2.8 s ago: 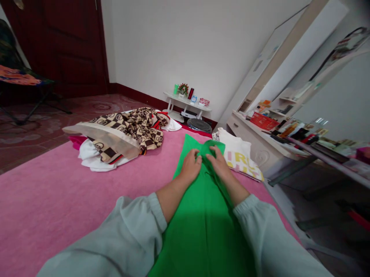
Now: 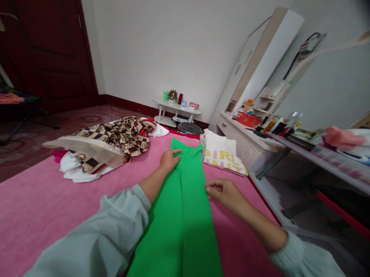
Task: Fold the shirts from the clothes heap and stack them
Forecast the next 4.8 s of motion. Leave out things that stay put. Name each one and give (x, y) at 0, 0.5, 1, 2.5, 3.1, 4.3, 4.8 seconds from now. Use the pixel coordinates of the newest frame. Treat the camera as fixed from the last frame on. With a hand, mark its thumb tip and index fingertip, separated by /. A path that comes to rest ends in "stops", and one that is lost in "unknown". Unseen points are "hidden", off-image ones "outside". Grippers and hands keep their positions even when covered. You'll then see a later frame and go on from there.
green buttoned shirt: (184, 195) (184, 190) (184, 189) (180, 224) (178, 245) (176, 227) (178, 225)
left hand: (179, 157)/(182, 151) (178, 160)/(185, 156) (178, 158)/(181, 150) (168, 208)/(180, 193) (183, 257)/(190, 251) (137, 242)/(158, 249) outside
right hand: (206, 190)/(205, 192) (200, 146)/(199, 143) unknown

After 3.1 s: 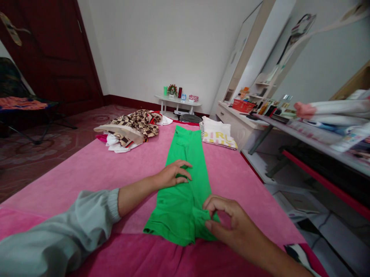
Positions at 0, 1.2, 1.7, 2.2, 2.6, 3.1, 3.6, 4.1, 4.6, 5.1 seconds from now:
green buttoned shirt: (185, 175) (184, 173) (184, 169) (188, 159) (185, 159) (186, 154) (185, 165) (183, 161) (184, 164) (184, 164)
left hand: (189, 182)/(192, 180) (162, 176)/(174, 178) (170, 191)/(176, 201) (181, 141)/(178, 146) (178, 146)/(174, 139) (176, 162)/(178, 157) (169, 181)/(174, 177) (172, 140)/(168, 139) (174, 136)/(173, 133) (178, 137)/(181, 134)
right hand: (206, 226)/(208, 225) (218, 216)/(205, 205) (210, 222)/(199, 219) (203, 141)/(201, 142) (197, 147)/(198, 144) (198, 164)/(196, 163) (200, 184)/(196, 179) (166, 172)/(165, 159) stops

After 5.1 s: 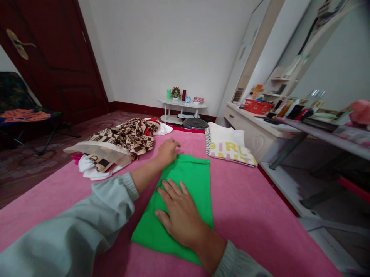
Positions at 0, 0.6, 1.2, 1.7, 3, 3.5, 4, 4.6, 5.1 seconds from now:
left hand: (177, 153)/(181, 149) (205, 157)/(205, 159) (201, 153)/(204, 148) (180, 176)/(190, 177) (181, 169)/(178, 159) (162, 161)/(164, 161) (167, 165)/(164, 167) (167, 157)/(162, 162) (166, 160)/(162, 167)
right hand: (154, 213)/(157, 190) (158, 211)/(159, 190) (160, 211)/(159, 188) (194, 180)/(189, 180) (187, 173)/(191, 161) (190, 176)/(193, 165) stops

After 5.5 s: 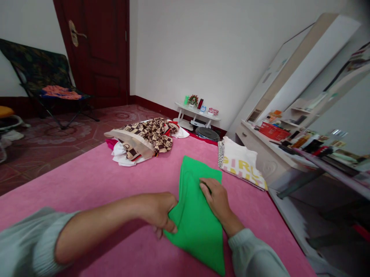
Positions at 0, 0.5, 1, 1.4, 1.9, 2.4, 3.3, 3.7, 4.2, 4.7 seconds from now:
green buttoned shirt: (198, 206) (192, 211) (194, 195) (196, 201) (195, 200) (192, 197) (195, 199) stops
left hand: (174, 233)/(172, 230) (182, 211)/(179, 213) (212, 258)/(210, 248) (213, 236)/(214, 238) (174, 171)/(182, 170) (180, 153)/(180, 155) (190, 161)/(188, 165) (195, 175)/(195, 169) (194, 185)/(191, 168) (189, 219)/(188, 192)
right hand: (204, 183)/(200, 180) (180, 167)/(181, 167) (218, 174)/(220, 174) (212, 180)/(211, 170) (183, 198)/(177, 194) (169, 222)/(160, 204) (171, 219)/(164, 213) (203, 182)/(206, 173) (205, 180)/(213, 173) (192, 222)/(203, 199)

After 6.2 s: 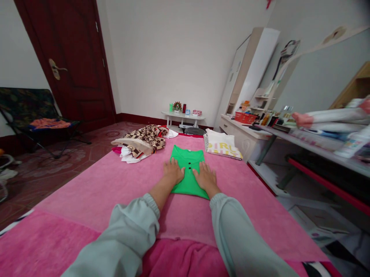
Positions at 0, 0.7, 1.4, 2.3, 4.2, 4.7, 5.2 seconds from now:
green buttoned shirt: (188, 169) (188, 169) (188, 169) (188, 169) (228, 133) (224, 142) (225, 143)
left hand: (185, 167)/(177, 160) (185, 156)/(184, 152) (182, 156)/(179, 150) (164, 198)/(170, 167) (191, 160)/(188, 155) unknown
right hand: (194, 169)/(201, 163) (191, 161)/(193, 153) (193, 161)/(198, 156) (203, 180)/(204, 171) (226, 128)/(226, 130) (227, 132)/(228, 133) (233, 135)/(235, 132)

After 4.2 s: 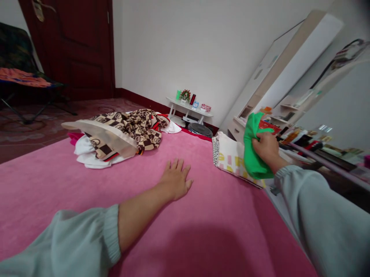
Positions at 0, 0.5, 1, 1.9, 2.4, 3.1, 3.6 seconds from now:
green buttoned shirt: (257, 148) (239, 156) stops
right hand: (255, 140)/(254, 142) (249, 144)/(248, 145) (255, 150)/(259, 145) (243, 175)/(242, 161) (229, 174)/(233, 162) (192, 186)/(188, 175) (191, 184)/(188, 176)

